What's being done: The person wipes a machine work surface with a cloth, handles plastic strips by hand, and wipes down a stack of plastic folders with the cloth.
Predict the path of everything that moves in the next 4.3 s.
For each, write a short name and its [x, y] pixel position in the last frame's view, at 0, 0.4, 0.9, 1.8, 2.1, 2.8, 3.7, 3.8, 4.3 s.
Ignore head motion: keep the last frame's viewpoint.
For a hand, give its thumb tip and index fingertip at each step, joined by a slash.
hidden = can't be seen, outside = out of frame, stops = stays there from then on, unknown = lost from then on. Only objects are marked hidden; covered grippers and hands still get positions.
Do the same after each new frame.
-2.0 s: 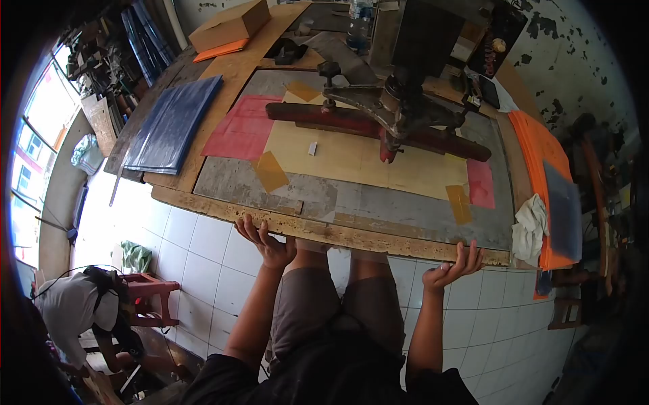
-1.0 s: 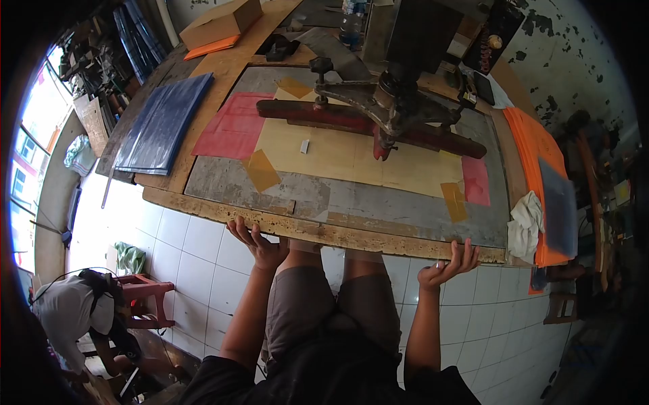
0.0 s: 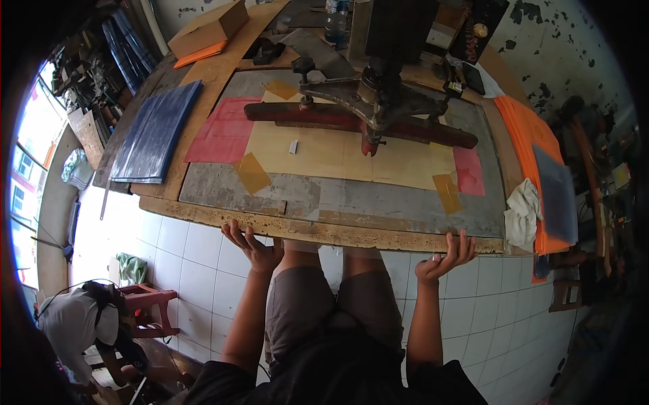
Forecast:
clear plastic sheet: [360, 211] [360, 210] [361, 210] [357, 218] [353, 215] [356, 221] [372, 207] [376, 188] [378, 193]
left hand: [275, 229]/[246, 224] [275, 230]/[245, 224] [276, 229]/[249, 222] [274, 235]/[250, 222] [271, 239]/[250, 223] [272, 226]/[276, 210] [330, 193]/[329, 163] [332, 193]/[333, 166] [316, 149]/[311, 133]
right hand: [438, 256]/[450, 234] [439, 256]/[451, 233] [433, 260]/[450, 234] [410, 251]/[396, 236] [409, 254]/[397, 239] [410, 257]/[398, 244] [431, 228]/[432, 205] [418, 195]/[418, 169] [446, 163]/[445, 156]

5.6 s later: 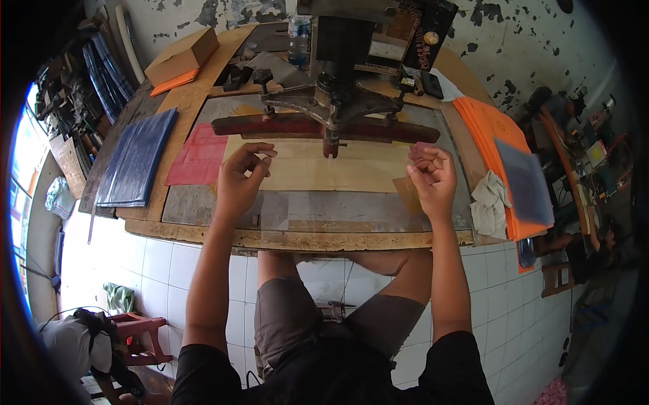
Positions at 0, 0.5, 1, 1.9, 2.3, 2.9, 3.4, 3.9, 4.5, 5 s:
right hand: [410, 166]/[423, 149] [412, 164]/[417, 149] [416, 161]/[416, 157] [421, 160]/[422, 156] [422, 159]/[423, 155] [422, 161]/[423, 157] [423, 162]/[428, 153] [421, 163]/[428, 152] [420, 163]/[424, 156] [411, 166]/[417, 149]

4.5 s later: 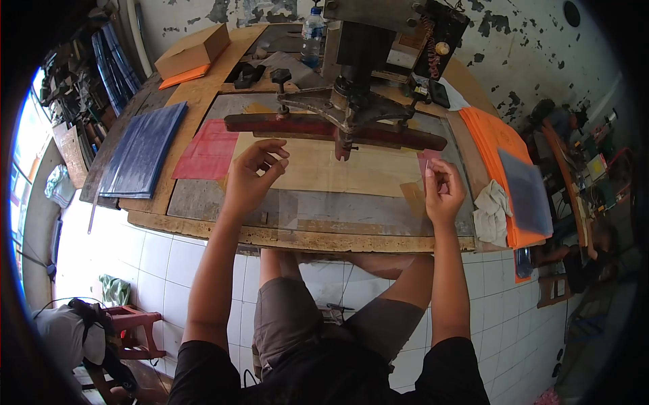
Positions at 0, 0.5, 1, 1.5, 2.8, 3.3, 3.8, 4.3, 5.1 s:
white cloth: [492, 212] [492, 212] [492, 212] hidden [415, 226] [436, 226] [428, 227] [405, 227] [407, 231]
clear plastic sheet: [353, 205] [348, 208] [346, 206] [360, 210] [364, 216] [365, 218] [366, 217] [362, 216] [360, 221]
left hand: [284, 161]/[283, 145] [286, 166]/[285, 158] [281, 158]/[280, 153] [281, 184]/[286, 175] [340, 251]/[343, 224] [341, 251]/[343, 224] [341, 251]/[343, 223] [340, 252]/[343, 223] [341, 244]/[342, 222]
right hand: [429, 169]/[433, 162] [419, 171]/[426, 156] [414, 171]/[427, 150] [473, 193]/[485, 174] [403, 229]/[406, 206] [433, 226]/[436, 206] [415, 248]/[417, 226] [405, 236]/[407, 212] [403, 241]/[409, 219]

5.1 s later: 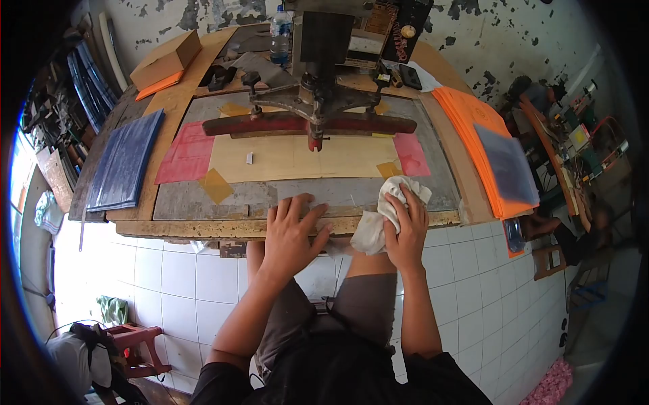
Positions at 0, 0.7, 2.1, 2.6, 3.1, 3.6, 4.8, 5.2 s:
white cloth: [387, 208] [386, 213] [386, 214] [387, 220] [388, 218] [387, 218] [383, 220] [398, 200]
clear plastic sheet: [340, 202] [338, 209] [339, 213] [341, 214] [338, 217] [335, 220] [345, 205] [347, 204]
left hand: [324, 227]/[322, 205] [325, 227]/[320, 207] [326, 228]/[319, 211] [326, 232]/[319, 213] [308, 223]/[319, 211] [309, 223]/[319, 210] [323, 230]/[320, 200] [327, 230]/[325, 204]
right hand: [386, 219]/[389, 196] [385, 220]/[388, 198] [386, 222]/[388, 200] [392, 222]/[391, 203] [392, 219]/[390, 203] [392, 219]/[391, 202] [383, 238]/[385, 210] [398, 192]/[402, 171]

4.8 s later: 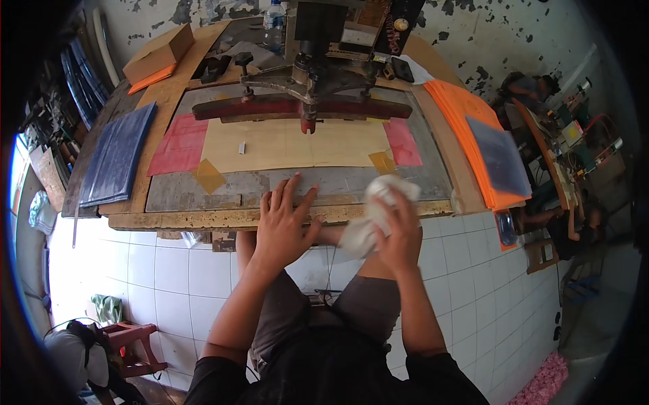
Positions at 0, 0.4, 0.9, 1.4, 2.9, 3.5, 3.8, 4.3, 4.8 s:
white cloth: [375, 208] [392, 187] [400, 180] [394, 200] [366, 204] [353, 181] [364, 185] [401, 202] [385, 168]
clear plastic sheet: [338, 192] [342, 190] [336, 189] [345, 185] [341, 182] [336, 184] [338, 184] [340, 180] [344, 168]
left hand: [315, 218]/[312, 187] [319, 217]/[317, 192] [324, 214]/[321, 195] [340, 205]/[338, 181] [341, 232]/[341, 205] [340, 234]/[345, 206] [342, 234]/[346, 204] [345, 229]/[345, 199] [339, 193]/[337, 169]
right hand: [376, 226]/[377, 197] [391, 180]/[394, 160] [410, 165]/[411, 153] [389, 218]/[390, 199] [370, 220]/[369, 197] [366, 187]/[349, 176] [376, 194]/[365, 176] [400, 218]/[401, 197] [381, 171]/[379, 152]

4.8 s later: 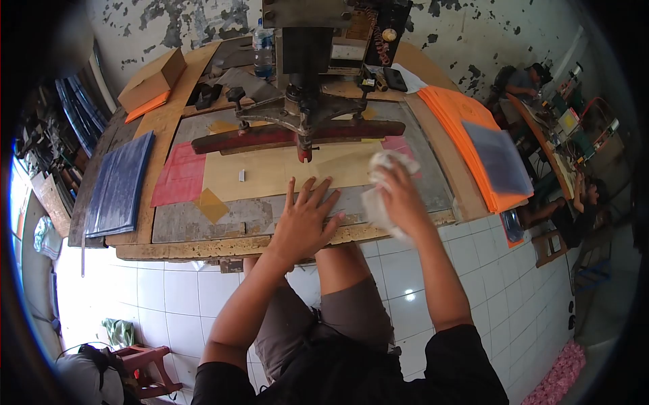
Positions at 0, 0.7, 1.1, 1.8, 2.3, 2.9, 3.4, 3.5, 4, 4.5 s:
white cloth: [383, 188] [406, 206] [456, 182] stops
clear plastic sheet: [343, 194] [344, 195] [340, 202] [384, 194] [506, 156] [495, 159] stops
left hand: [341, 215]/[337, 191] [331, 215]/[329, 194] [296, 234]/[295, 219] [285, 242]/[282, 216] [283, 237]/[280, 214] [284, 234]/[279, 214] [199, 209]/[195, 201] [161, 204]/[156, 195] [132, 209]/[125, 206] [130, 210]/[125, 208]
right hand: [381, 189]/[377, 170] [413, 203]/[403, 189] [427, 177]/[425, 160] [449, 183]/[458, 165] [546, 174]/[547, 168] [525, 179]/[535, 174] [421, 203]/[420, 192] [400, 207]/[398, 196] [396, 217]/[388, 207] [395, 219]/[388, 208]

